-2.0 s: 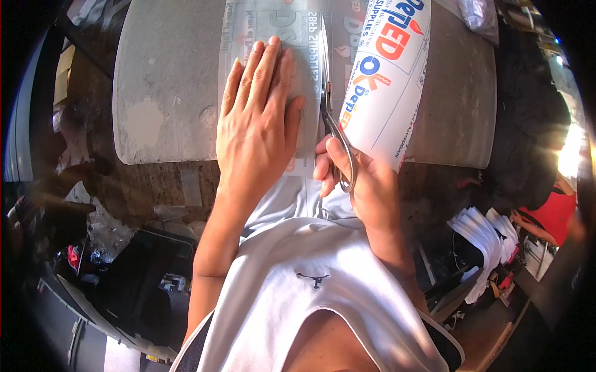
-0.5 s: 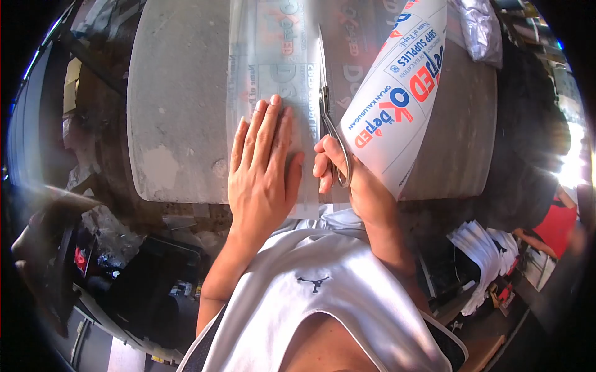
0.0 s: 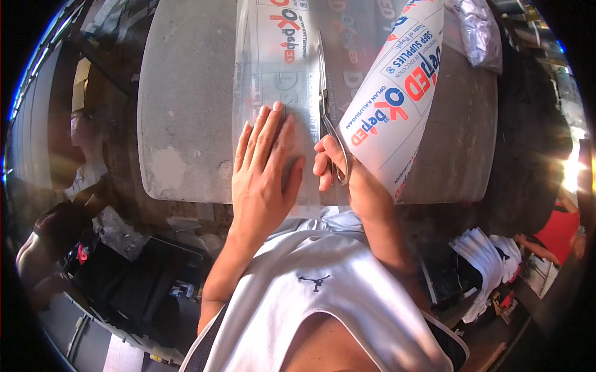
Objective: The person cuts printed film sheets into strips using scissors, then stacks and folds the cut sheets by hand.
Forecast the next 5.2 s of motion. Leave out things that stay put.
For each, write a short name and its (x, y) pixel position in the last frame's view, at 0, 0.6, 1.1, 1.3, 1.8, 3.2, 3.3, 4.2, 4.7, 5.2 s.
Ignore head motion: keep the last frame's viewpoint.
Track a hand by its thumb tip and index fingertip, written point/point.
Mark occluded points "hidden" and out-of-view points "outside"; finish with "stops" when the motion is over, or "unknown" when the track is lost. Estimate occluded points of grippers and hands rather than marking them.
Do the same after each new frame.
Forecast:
metal scissors: (325, 113) (330, 117) (326, 122) (324, 126) (326, 117) (329, 95) (329, 92) (329, 81) (327, 77) (321, 70)
large printed film sheet: (377, 84) (395, 80) (388, 73) (396, 78) (391, 60) (378, 58) (377, 57) (375, 41) (380, 40) (383, 38)
left hand: (292, 160)/(290, 119) (302, 64)/(306, 29) (390, 16)/(391, 6) (397, 34)/(396, 17) (301, 18)/outside (304, 21)/outside unknown
right hand: (327, 136)/(319, 151) (329, 142)/(324, 159) (326, 139)/(315, 153) (321, 142)/(309, 153) (327, 141)/(318, 151) (324, 119)/(322, 130) (325, 116)/(322, 128) (331, 105)/(326, 117) (326, 97)/(326, 110) (325, 91)/(324, 103)

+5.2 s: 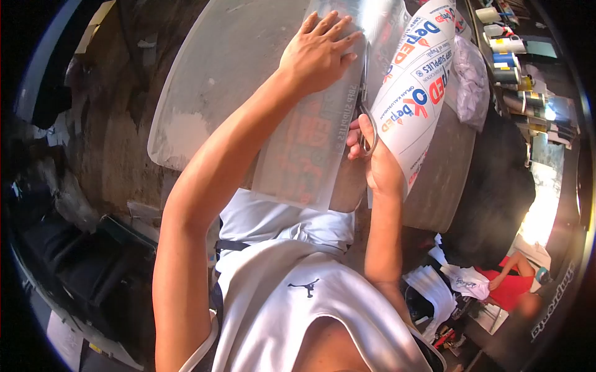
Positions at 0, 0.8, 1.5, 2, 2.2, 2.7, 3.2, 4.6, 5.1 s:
metal scissors: (362, 99) (362, 85) (363, 82) (362, 79) (361, 78) (359, 80) (435, 166) (449, 193) (381, 98)
large printed film sheet: (408, 88) (410, 87) (410, 88) (409, 89) (409, 90) (408, 89) (414, 109) (392, 133) (400, 130)
right hand: (362, 116)/(354, 125) (365, 100)/(355, 110) (363, 95)/(355, 108) (363, 92)/(356, 105) (363, 90)/(357, 104) (359, 91)/(354, 103) (432, 169)/(419, 170) (460, 200)/(430, 196) (393, 103)/(374, 127)

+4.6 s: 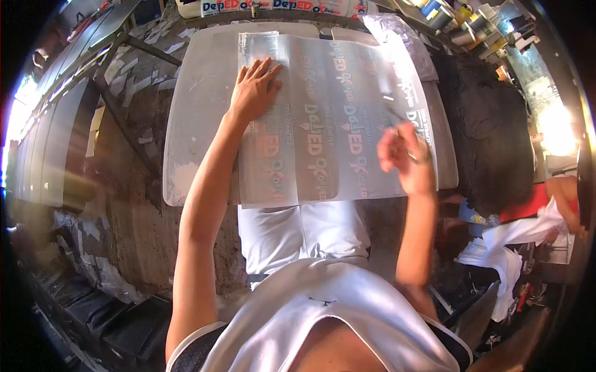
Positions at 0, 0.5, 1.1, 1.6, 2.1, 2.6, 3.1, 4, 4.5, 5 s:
metal scissors: (400, 126) (308, 93) (299, 82) (293, 72) (292, 72) (290, 71) (289, 69) (287, 62) (287, 58) (287, 52)
large printed film sheet: (349, 121) (352, 115) (350, 110) (348, 104) (349, 103) (350, 106) (353, 107) stops
right hand: (411, 123)/(390, 141) (316, 91)/(317, 118) (304, 80)/(304, 103) (296, 74)/(297, 97) (293, 73)/(294, 94) (291, 73)/(291, 92) (290, 70)/(288, 89) (288, 64)/(286, 82) (287, 60)/(286, 77) (287, 53)/(287, 70)

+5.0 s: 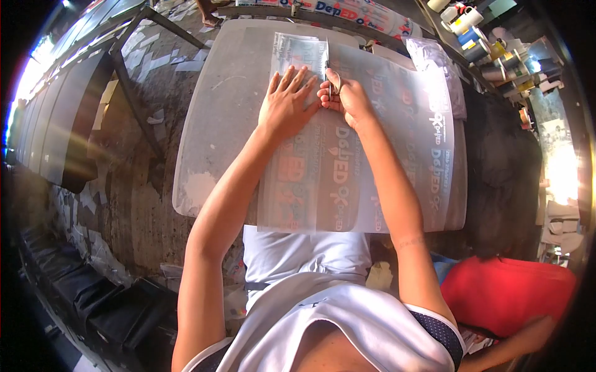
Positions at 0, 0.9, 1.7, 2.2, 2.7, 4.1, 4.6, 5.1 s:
metal scissors: (328, 67) (368, 106) (394, 212) (405, 213) (398, 210) (340, 265) (334, 255) (332, 253)
large printed film sheet: (387, 135) (396, 143) (396, 143) (387, 141) (371, 141) (363, 162) stops
left hand: (317, 102)/(313, 77) (315, 102)/(311, 75) (334, 96)/(320, 85) (336, 69)/(325, 69) (309, 71)/(310, 77) (323, 170)/(316, 140) (324, 171)/(315, 141) (330, 209)/(324, 147)
right hand: (329, 69)/(324, 86) (375, 120)/(362, 137) (396, 243)/(384, 245) (403, 241)/(392, 244) (398, 235)/(387, 237) (348, 295)/(338, 295) (337, 277)/(328, 282) (333, 277)/(327, 284)

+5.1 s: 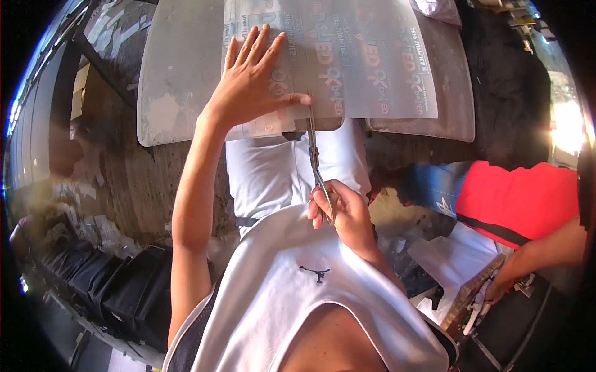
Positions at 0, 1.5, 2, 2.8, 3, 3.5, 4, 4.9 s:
metal scissors: (315, 160) (308, 120) (306, 109) (303, 95) (301, 92) (301, 86) (300, 79) (298, 67)
large printed film sheet: (337, 56) (329, 52) (327, 49) stops
left hand: (304, 105)/(284, 34) (297, 118)/(284, 34) (297, 120)/(283, 33) unknown
right hand: (319, 191)/(314, 203) (313, 146)/(310, 159) (311, 136)/(307, 150) (307, 120)/(303, 137) (306, 118)/(302, 134) (306, 110)/(302, 126) (305, 103)/(299, 119) (305, 86)/(299, 106)

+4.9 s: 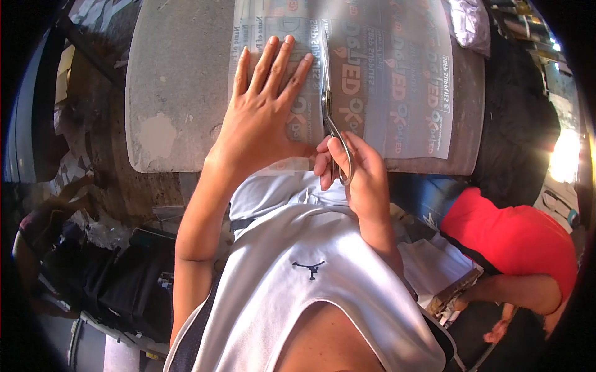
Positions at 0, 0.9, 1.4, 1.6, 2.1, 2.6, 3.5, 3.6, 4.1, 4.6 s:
metal scissors: (327, 107) (327, 92) (326, 74) (326, 65) (326, 31) (325, 1) outside outside outside outside
large printed film sheet: (354, 76) (351, 73) (352, 70) (352, 66) (361, 38) (360, 29) (362, 23) stops
right hand: (334, 138)/(321, 151) (335, 118)/(323, 133) (334, 99)/(322, 116) (334, 89)/(323, 107) unknown

